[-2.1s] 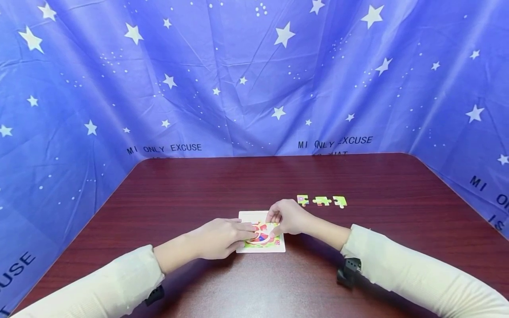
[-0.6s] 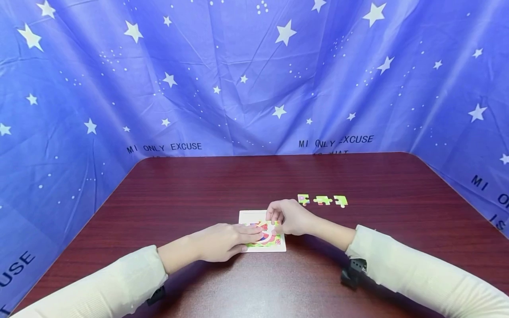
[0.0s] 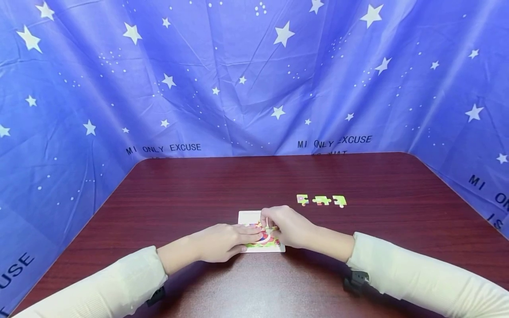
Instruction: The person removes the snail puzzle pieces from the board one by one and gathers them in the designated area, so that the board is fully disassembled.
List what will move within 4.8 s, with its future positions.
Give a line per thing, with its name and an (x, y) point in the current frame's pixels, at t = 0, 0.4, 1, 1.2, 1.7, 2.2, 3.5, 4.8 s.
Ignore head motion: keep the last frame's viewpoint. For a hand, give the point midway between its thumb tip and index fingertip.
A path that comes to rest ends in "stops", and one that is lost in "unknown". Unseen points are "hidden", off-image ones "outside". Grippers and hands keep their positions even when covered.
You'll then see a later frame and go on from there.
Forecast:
green puzzle edge piece with red tab: (271, 225) (275, 226) (294, 228) (306, 227) (329, 219) (345, 214) stops
right hand: (274, 231) (277, 227) (298, 227) (309, 226) (335, 218) (351, 212) (352, 213) (281, 221)

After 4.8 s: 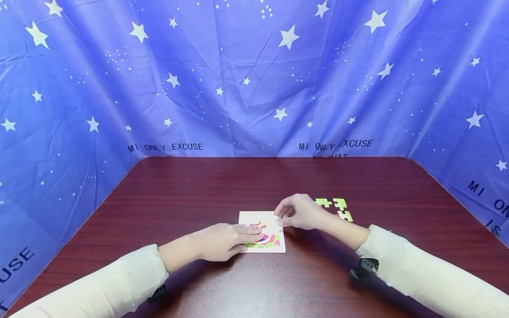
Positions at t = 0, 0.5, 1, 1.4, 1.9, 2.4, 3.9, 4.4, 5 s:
pink and orange center puzzle piece: (262, 229) (263, 228) (262, 230) (262, 229) (260, 227) (265, 223) (328, 214) stops
right hand: (282, 222) (267, 232) (267, 232) (267, 231) (264, 228) (269, 222) (330, 210) stops

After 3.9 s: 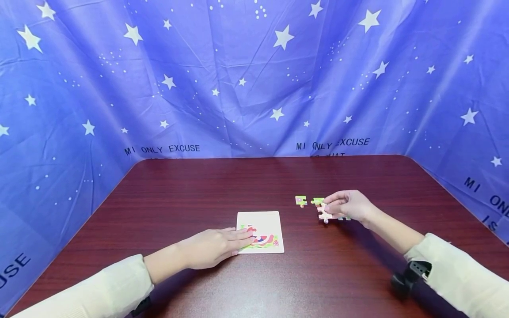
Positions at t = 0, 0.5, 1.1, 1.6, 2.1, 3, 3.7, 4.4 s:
right hand: (328, 209) (329, 212) (329, 212) (327, 216) (327, 214) (267, 228) (261, 236) (260, 236)

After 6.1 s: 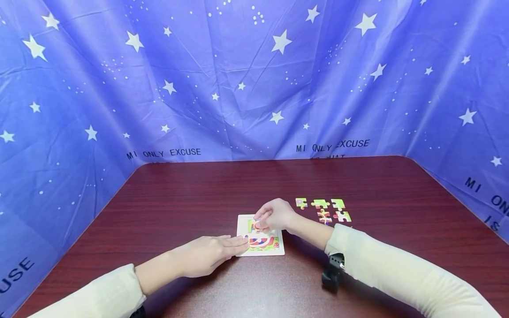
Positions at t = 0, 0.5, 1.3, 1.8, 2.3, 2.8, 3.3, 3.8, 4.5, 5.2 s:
green and red puzzle edge piece: (256, 226) (272, 223) (302, 206) (305, 215) stops
right hand: (258, 225) (276, 221) (306, 205) (313, 216) (312, 215) (312, 216) (310, 216) (295, 223) (277, 243) (278, 243)

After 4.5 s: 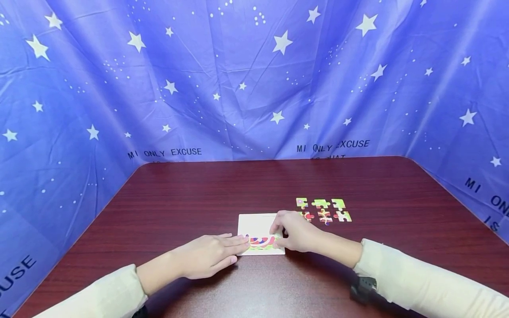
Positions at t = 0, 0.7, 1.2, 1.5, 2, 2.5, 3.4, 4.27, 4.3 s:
green and pink puzzle corner piece: (274, 243) (274, 242) (273, 242) (274, 241) (273, 237) (275, 239) (312, 241) (352, 238) (353, 238)
left hand: (246, 253) (261, 254) stops
right hand: (277, 242) (278, 242) (278, 241) (278, 241) (274, 238) (279, 240) (314, 238) (355, 236) (356, 236)

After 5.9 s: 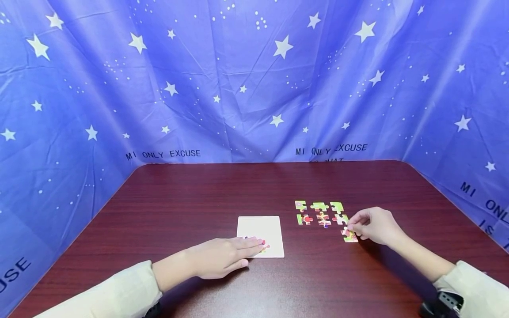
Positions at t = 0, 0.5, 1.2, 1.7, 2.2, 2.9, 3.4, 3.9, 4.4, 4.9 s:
puzzle edge piece with striped snail shell: (262, 246) (262, 246) (262, 246) (263, 246) (261, 246) (260, 246) (259, 245) (259, 244) (267, 241) (278, 241)
right hand: (353, 230) (325, 222) (276, 241) (271, 248) (270, 248) (271, 247) (272, 245) (266, 243) (274, 238) (286, 239)

